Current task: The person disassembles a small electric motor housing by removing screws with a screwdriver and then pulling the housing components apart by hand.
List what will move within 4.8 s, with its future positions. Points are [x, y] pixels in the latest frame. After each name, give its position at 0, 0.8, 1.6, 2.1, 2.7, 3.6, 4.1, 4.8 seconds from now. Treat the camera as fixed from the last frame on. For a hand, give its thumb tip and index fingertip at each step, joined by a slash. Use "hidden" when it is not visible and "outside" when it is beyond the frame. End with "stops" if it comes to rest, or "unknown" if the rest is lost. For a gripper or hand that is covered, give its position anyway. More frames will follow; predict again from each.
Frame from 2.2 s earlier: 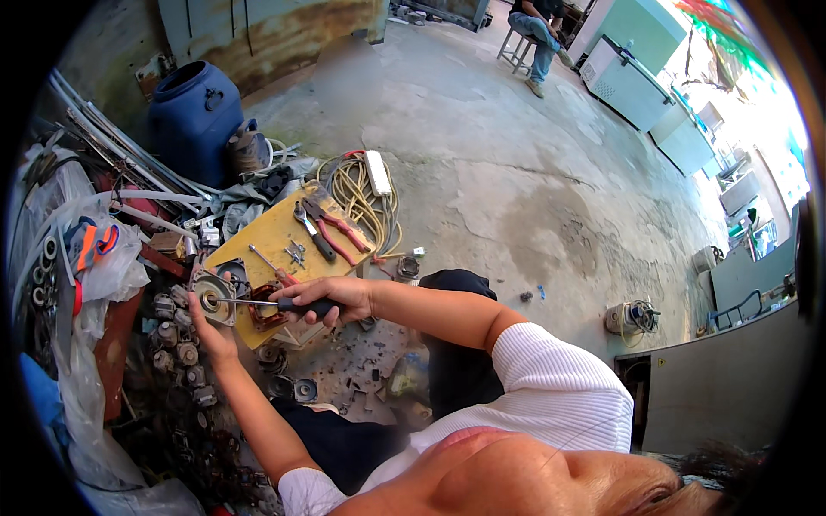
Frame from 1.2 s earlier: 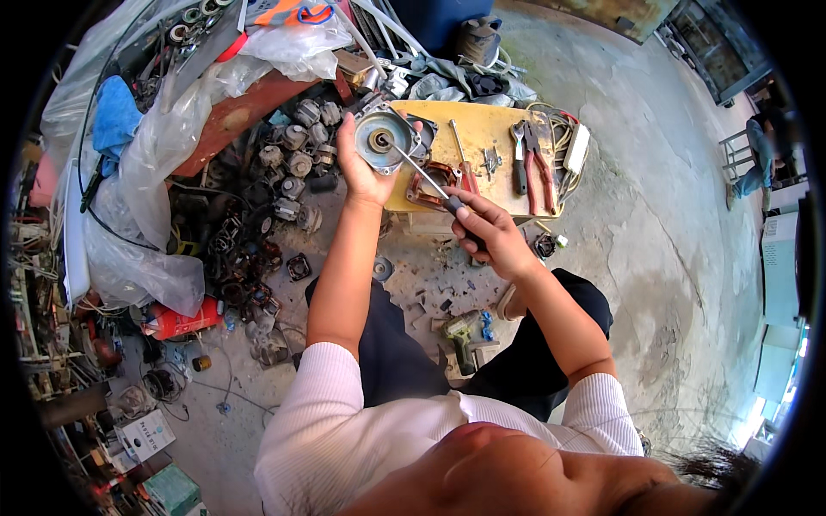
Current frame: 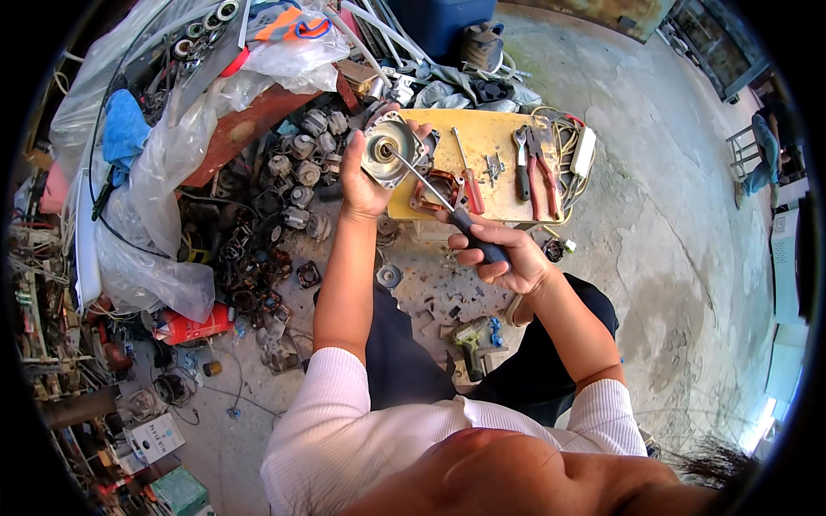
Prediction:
black-handled screwdriver: [450, 209] [453, 208] [436, 190] [536, 172] [562, 169] [575, 168] [562, 172] [523, 176]
silver motor end housing: [388, 151] [395, 149] [390, 148] [429, 155] [447, 158] [475, 160] [469, 159] [446, 152]
thin metal retaining ring: [385, 150] [390, 149] [452, 151] [493, 155] [509, 160] hidden hidden [495, 144]
left hand: [350, 130]/[396, 107] [363, 126]/[403, 109] [349, 127]/[386, 115] [389, 121]/[445, 123] [412, 120]/[465, 131] [447, 117]/[495, 142] [440, 116]/[490, 134] [424, 118]/[457, 112]
right hand: [475, 220]/[445, 216] [471, 216]/[442, 220] [447, 210]/[441, 210] [552, 179]/[557, 169] [581, 157]/[596, 163] [608, 158]/[615, 168] [608, 160]/[609, 171] [552, 186]/[549, 183]

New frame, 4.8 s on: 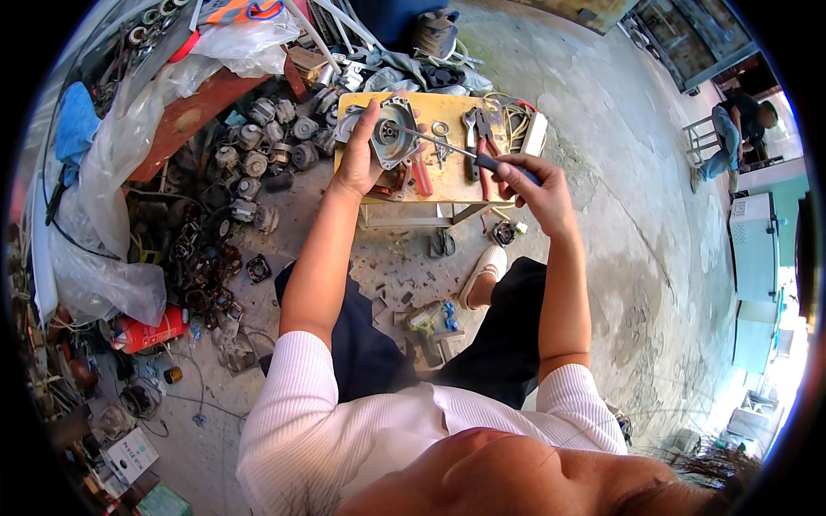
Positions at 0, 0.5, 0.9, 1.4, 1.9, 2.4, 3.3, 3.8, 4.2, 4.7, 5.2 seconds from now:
black-handled screwdriver: [472, 156] [445, 172] [476, 152] [508, 161] [518, 162] [505, 162] [442, 168] [430, 173] [425, 176] [432, 168] [426, 181]
silver motor end housing: [392, 134] [364, 135] [365, 137] [424, 146] [416, 140] [410, 140] [359, 149] [350, 155] [351, 149] stops
metal spring washer: hidden [361, 133] [401, 106] hidden hidden hidden [454, 140] stops
left hand: [370, 99]/[405, 94] [322, 102]/[381, 96] [323, 103]/[381, 105] [394, 103]/[445, 124] [384, 100]/[436, 116] [373, 97]/[428, 111] [304, 112]/[379, 115] [298, 117]/[372, 119] [300, 112]/[371, 111] stops
right hand: [502, 165]/[499, 163] [478, 173]/[466, 186] [512, 163]/[499, 176] [530, 167]/[525, 170] [542, 168]/[536, 170] [531, 168]/[525, 168] [468, 179]/[467, 170] [453, 183]/[451, 176] [452, 193]/[455, 173] [457, 189]/[459, 171] [454, 197]/[457, 179]

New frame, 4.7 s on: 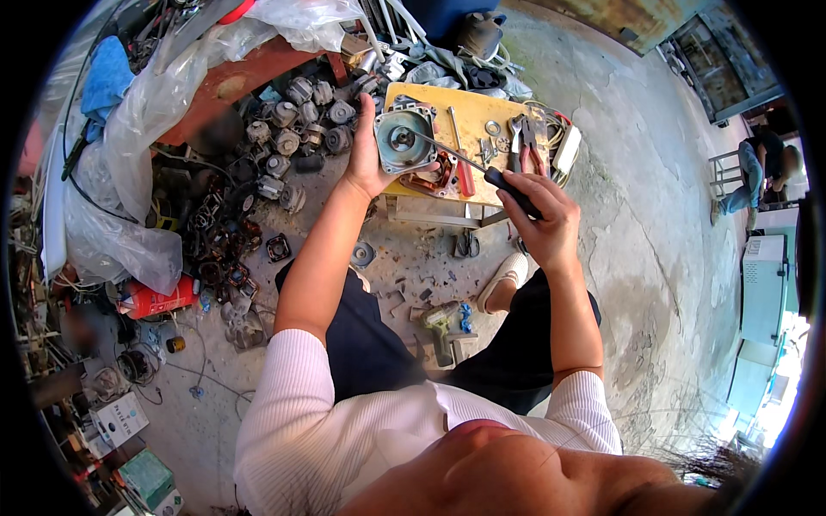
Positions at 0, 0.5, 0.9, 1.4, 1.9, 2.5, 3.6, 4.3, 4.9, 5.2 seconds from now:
black-handled screwdriver: [483, 169] [474, 181] [483, 180] [488, 176] [526, 156] [456, 148] [519, 117] [458, 168] [465, 168] [467, 176]
silver motor end housing: [404, 139] [399, 137] [403, 137] [407, 138] [422, 141] [458, 160] [433, 138] [384, 131] [392, 137] [394, 140]
left hand: [359, 94]/[425, 105] [352, 96]/[420, 102] [355, 95]/[422, 100] [362, 99]/[428, 106] [376, 103]/[442, 111] [422, 113]/[473, 133] [391, 98]/[446, 109] [336, 93]/[402, 99] [360, 94]/[408, 115] [359, 95]/[411, 117]
right hand: [504, 194]/[509, 176] [500, 201]/[504, 183] [506, 194]/[507, 184] [510, 192]/[513, 180] [502, 181]/[503, 176] [458, 169]/[466, 152] [511, 141]/[519, 143] [478, 188]/[472, 163] [491, 186]/[474, 167] [489, 192]/[476, 175]

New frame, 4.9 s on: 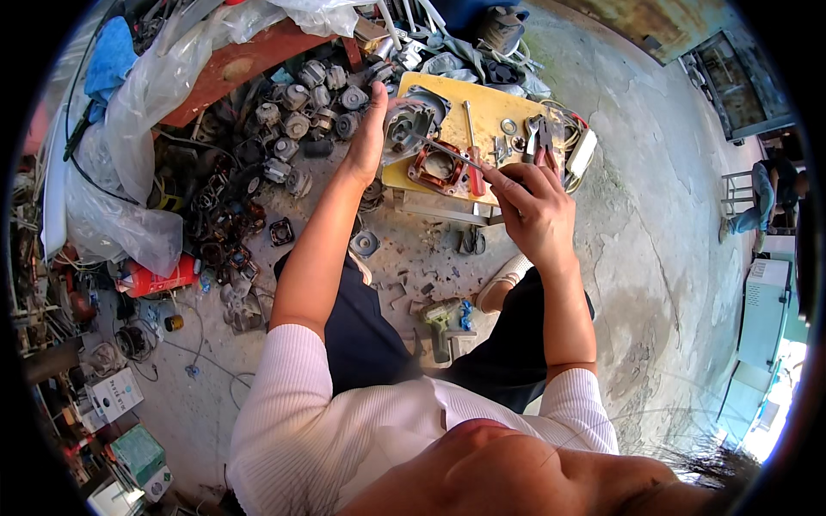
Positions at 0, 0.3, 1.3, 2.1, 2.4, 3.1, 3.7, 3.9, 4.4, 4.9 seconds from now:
black-handled screwdriver: [478, 168] [480, 176] [461, 172] [471, 174] [472, 172] [523, 158] [554, 150] [577, 174] [559, 144] [541, 135]
silver motor end housing: [404, 129] [406, 132] [389, 128] [391, 132] [397, 140] [394, 151] [453, 255] [428, 235] [393, 246] [362, 242]
left hand: [372, 82]/[422, 107] [372, 83]/[425, 109] [341, 80]/[420, 97] [338, 79]/[421, 98] [344, 82]/[422, 105] [337, 90]/[418, 119] [457, 253]/[453, 230] [412, 208]/[422, 210] [364, 222]/[393, 238] [350, 234]/[355, 243]
right hand: [504, 188]/[487, 168] [501, 195]/[489, 176] [484, 195]/[476, 168] [492, 197]/[485, 171] [493, 196]/[487, 171] [531, 182]/[533, 158] [551, 156]/[555, 134] [562, 157]/[562, 133] [559, 160]/[562, 137] [546, 158]/[549, 137]

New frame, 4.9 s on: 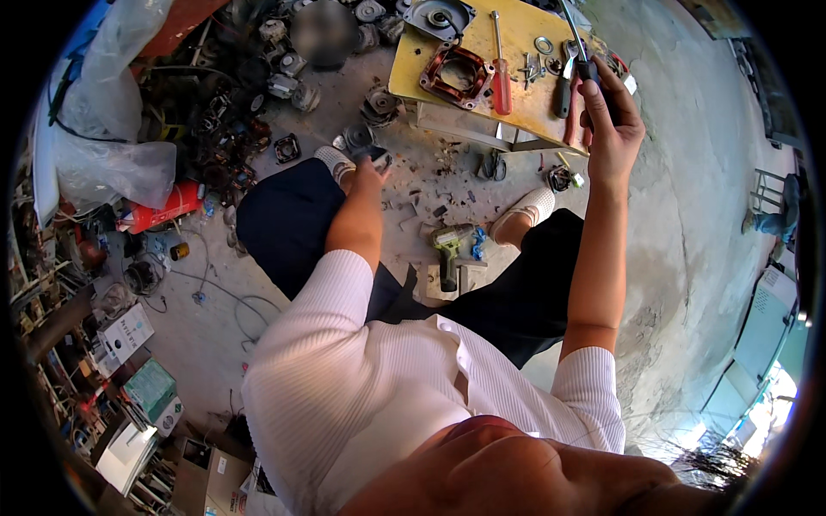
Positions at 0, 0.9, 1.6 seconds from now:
black-handled screwdriver: [582, 57] [607, 45] [595, 49]
silver motor end housing with wire: [438, 17] [438, 17] outside
left hand: [360, 150]/[366, 159] [373, 15]/[370, 13] outside/[386, 3]
right hand: [586, 83]/[590, 62] [613, 65]/[606, 50] [600, 63]/[596, 52]

